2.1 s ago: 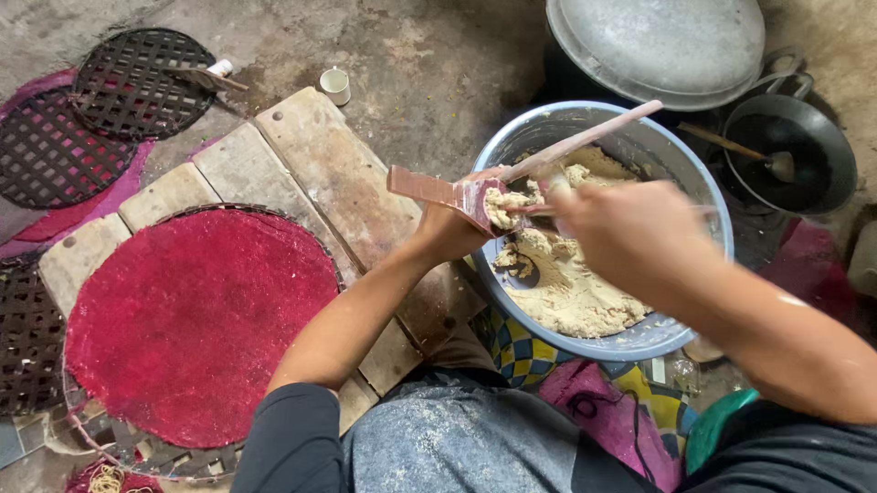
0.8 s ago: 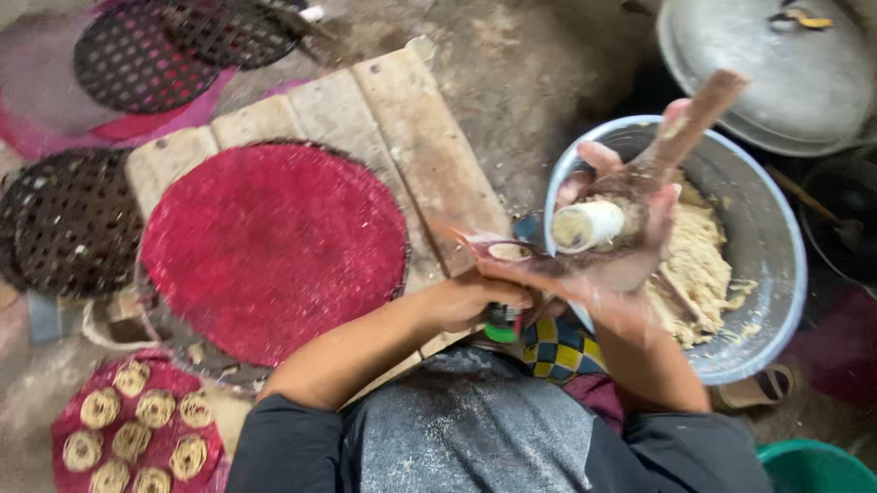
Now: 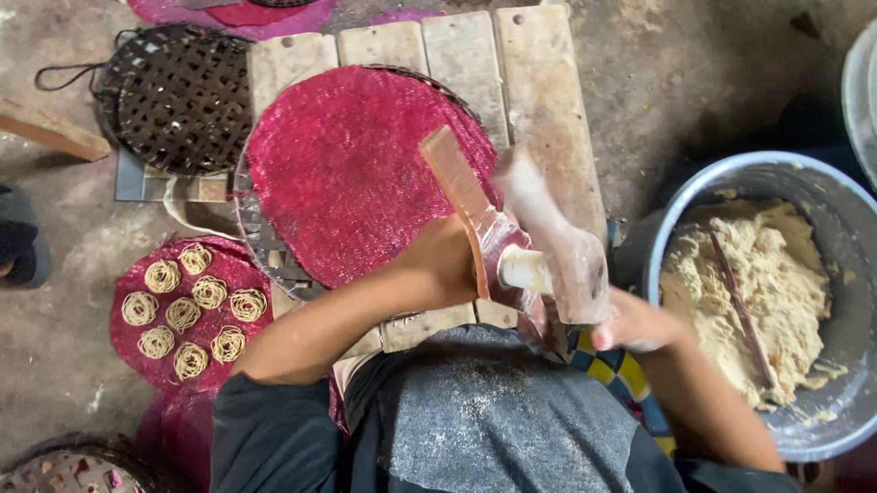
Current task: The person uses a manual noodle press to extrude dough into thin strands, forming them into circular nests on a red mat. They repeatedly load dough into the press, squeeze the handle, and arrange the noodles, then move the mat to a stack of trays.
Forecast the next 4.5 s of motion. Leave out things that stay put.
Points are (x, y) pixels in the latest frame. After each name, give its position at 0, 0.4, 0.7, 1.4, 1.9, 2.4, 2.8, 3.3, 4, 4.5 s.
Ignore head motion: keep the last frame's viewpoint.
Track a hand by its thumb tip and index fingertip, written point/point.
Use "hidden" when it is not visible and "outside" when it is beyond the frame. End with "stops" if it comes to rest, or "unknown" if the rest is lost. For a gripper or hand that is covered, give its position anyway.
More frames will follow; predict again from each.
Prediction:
wooden noodle press: (528, 260) (613, 223) (629, 197) (500, 224) (512, 206) (509, 194) (515, 187) (522, 183) (462, 176) (451, 164)
round woven tray lined with red mat: (367, 181) (381, 188) (455, 178) stops
left hand: (500, 286)/(500, 251) (285, 178)/(249, 157) (360, 192)/(322, 144) (347, 133)/(444, 88) (389, 137)/(407, 127) (399, 116)/(414, 122) (400, 121)/(425, 123) (457, 175)/(473, 176) (315, 116)/(354, 120) (315, 110)/(352, 113)
right hand: (591, 354)/(528, 292) (596, 314)/(599, 276) (609, 295)/(611, 251) (582, 247)/(537, 264) (565, 224)/(569, 255) (555, 219)/(574, 257) (567, 215)/(592, 249) (575, 220)/(565, 216) (517, 190)/(541, 229) (505, 171)/(538, 213)

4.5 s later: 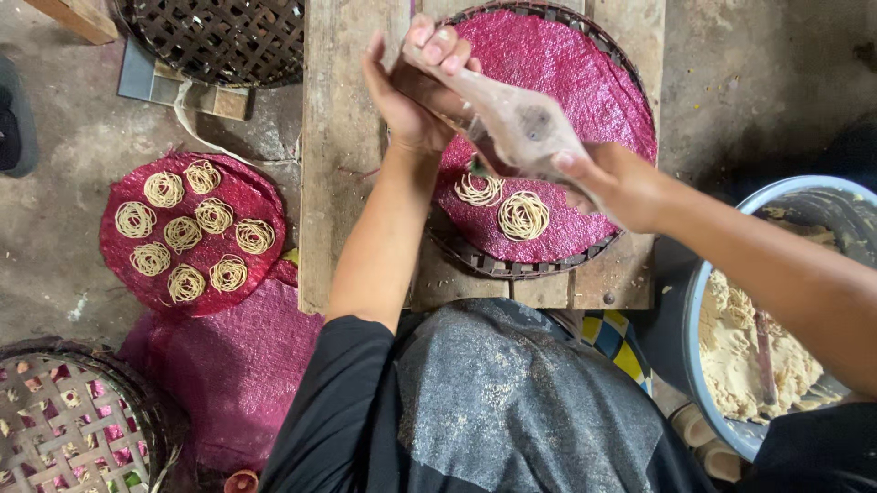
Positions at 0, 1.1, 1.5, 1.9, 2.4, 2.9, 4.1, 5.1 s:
wooden noodle press: (510, 130) (542, 103) (472, 77) (483, 60) (477, 52) (488, 39) (470, 18) outside
left hand: (376, 39)/(417, 51) (445, 109)/(455, 88) outside/(361, 9) outside outside (422, 72)/(417, 38) outside (452, 24)/(443, 4)
right hand: (565, 149)/(582, 200) (591, 136)/(570, 154) (524, 96)/(547, 149) (528, 78)/(549, 114) (534, 66)/(560, 106) (540, 65)/(537, 82) (520, 28)/(536, 73) (574, 14)/(563, 28)

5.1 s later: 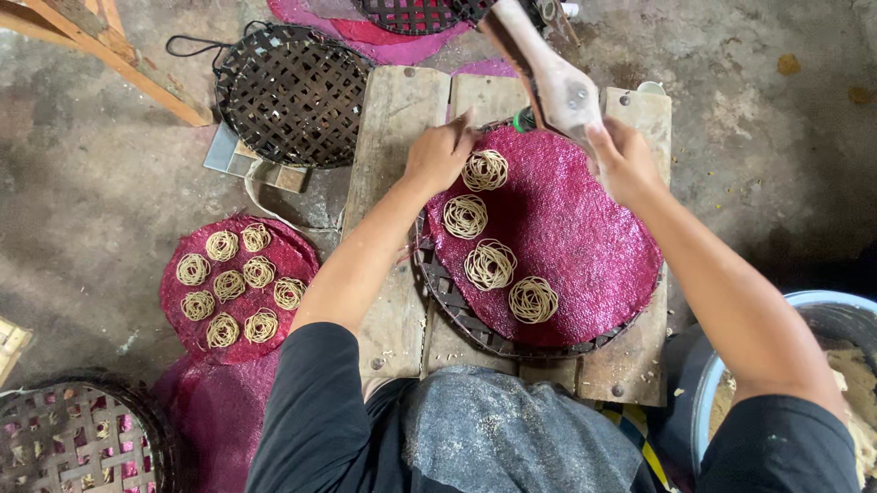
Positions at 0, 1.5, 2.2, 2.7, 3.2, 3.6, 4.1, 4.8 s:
wooden noodle press: (555, 90) (464, 399) (504, 262) (495, 184) (396, 200) (364, 217) (354, 228) (585, 250)
noodle nest: (465, 216) (465, 216) (465, 216) (465, 216) (522, 249) (561, 270) (577, 270) (611, 269)
left hand: (481, 127)/(476, 109) (499, 425)/(510, 402) (442, 265)/(491, 261) (509, 224)/(511, 216) (423, 233)/(415, 215) (395, 257)/(390, 243) (385, 267)/(381, 252) (599, 268)/(606, 228)
right hand: (589, 125)/(581, 133) (537, 452)/(560, 364) (654, 287)/(662, 281) (612, 229)/(630, 175) (551, 267)/(559, 259) (574, 278)/(556, 263) (550, 263)/(541, 248) (630, 292)/(634, 269)

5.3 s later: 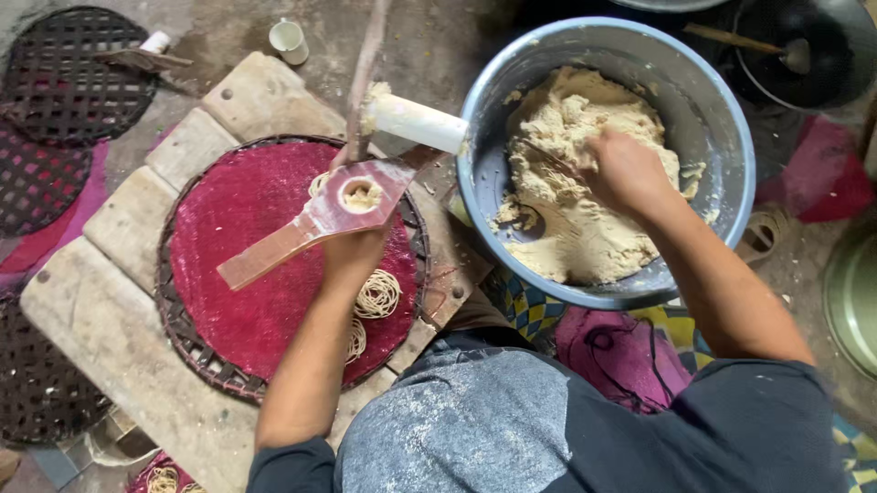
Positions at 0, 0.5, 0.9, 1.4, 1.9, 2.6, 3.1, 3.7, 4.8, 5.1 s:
wooden noodle press: (359, 185) (452, 187) (472, 197) (472, 184) (506, 179) (486, 162) (480, 122) (483, 151) (407, 204) (417, 180)
wooden dough stick: (575, 170) (585, 217) (597, 256) (598, 272) (640, 171) (621, 165) (551, 146) hidden hidden (621, 200)
left hand: (399, 194)/(364, 151) (484, 205)/(459, 166) (496, 228)/(477, 182) (498, 201)/(483, 163) (534, 210)/(526, 150) (524, 197)/(525, 147) (503, 138)/(489, 101) (484, 209)/(483, 201) (340, 270)/(350, 132) (258, 156)/(283, 121)
right hand: (580, 169)/(581, 162) (613, 220)/(606, 217) (610, 266)/(598, 260) (586, 264)/(568, 258) (610, 188)/(584, 189) (546, 175)/(552, 159) (574, 171)/(563, 158) (620, 148)/(656, 29) (506, 183)/(497, 239) (487, 154)/(502, 213)

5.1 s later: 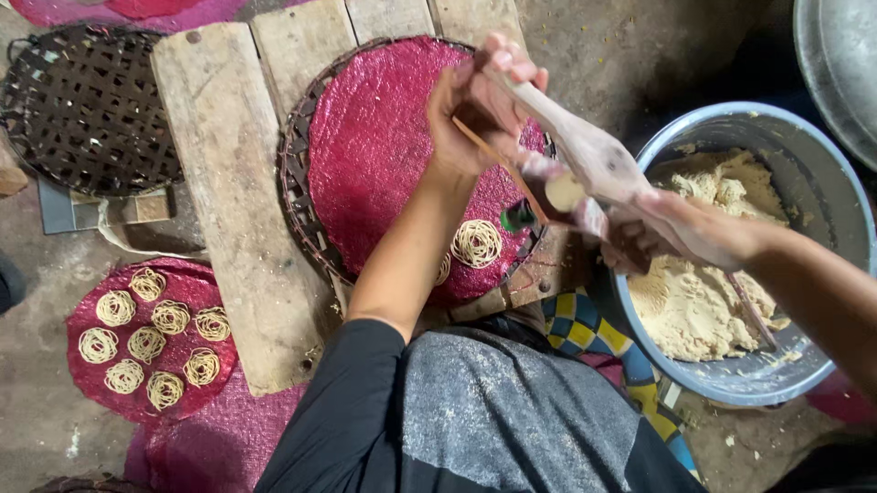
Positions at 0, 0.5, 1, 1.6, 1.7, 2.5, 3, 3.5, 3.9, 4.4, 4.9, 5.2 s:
wooden noodle press: (565, 171) (545, 165) (554, 149) (568, 124) (582, 111) (463, 163) (468, 154) (477, 130) (498, 95) (557, 125) (530, 119) (422, 173)
left hand: (450, 61)/(494, 45) (432, 73)/(452, 74) (432, 55)/(466, 59) (487, 128)/(493, 125) (489, 152)/(483, 120) (312, 102)/(359, 116) (322, 88)/(367, 109) (412, 115)/(439, 128) (414, 188)/(420, 170) (441, 226)/(434, 223) (416, 154)/(420, 126) (237, 133)/(306, 128)
right hand: (640, 188)/(601, 245) (597, 184)/(590, 226) (598, 169)/(606, 222) (618, 158)/(603, 177) (626, 149)/(608, 174) (512, 169)/(529, 211) (511, 161)/(545, 198) (524, 145)/(515, 149) (547, 136)/(533, 122) (617, 178)/(554, 154) (596, 166)/(533, 175) (493, 164)/(474, 188)

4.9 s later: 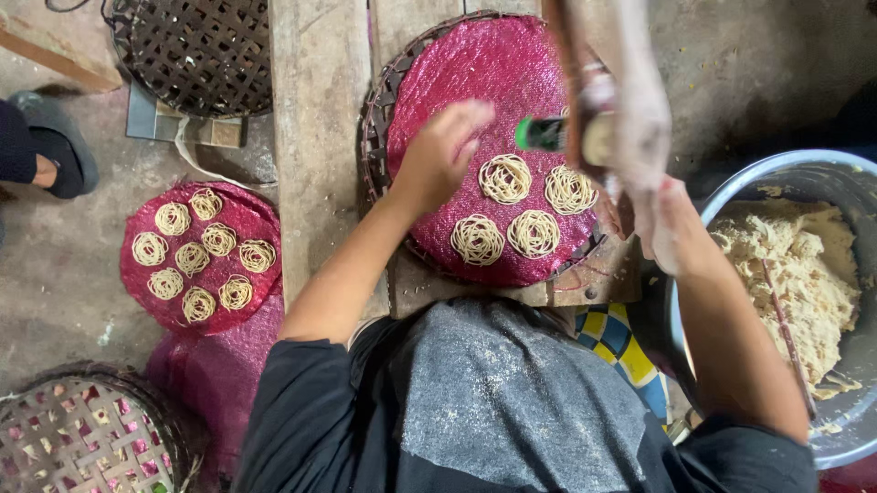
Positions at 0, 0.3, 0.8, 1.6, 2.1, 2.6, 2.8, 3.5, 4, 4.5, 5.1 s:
wooden noodle press: (614, 126) (491, 156) (470, 146) (468, 123) (492, 94) (589, 85) (585, 88) (586, 83) (588, 81) (570, 331) (636, 255)
left hand: (488, 137)/(498, 110) (330, 75)/(398, 84) (330, 101)/(375, 113) (363, 93)/(421, 101) (414, 193)/(413, 141) (458, 169)/(454, 171) (461, 174)/(454, 171) (449, 160)/(445, 151) (432, 158)/(453, 127) (549, 337)/(592, 310) (611, 237)/(631, 236)
right hand: (673, 187)/(599, 184) (560, 164)/(534, 184) (513, 158)/(536, 181) (514, 138)/(515, 138) (540, 125)/(525, 125) (623, 147)/(574, 139) (620, 143)/(571, 138) (618, 143)/(570, 146) (629, 140)/(578, 122) (622, 357)/(655, 279) (742, 403)/(778, 395)

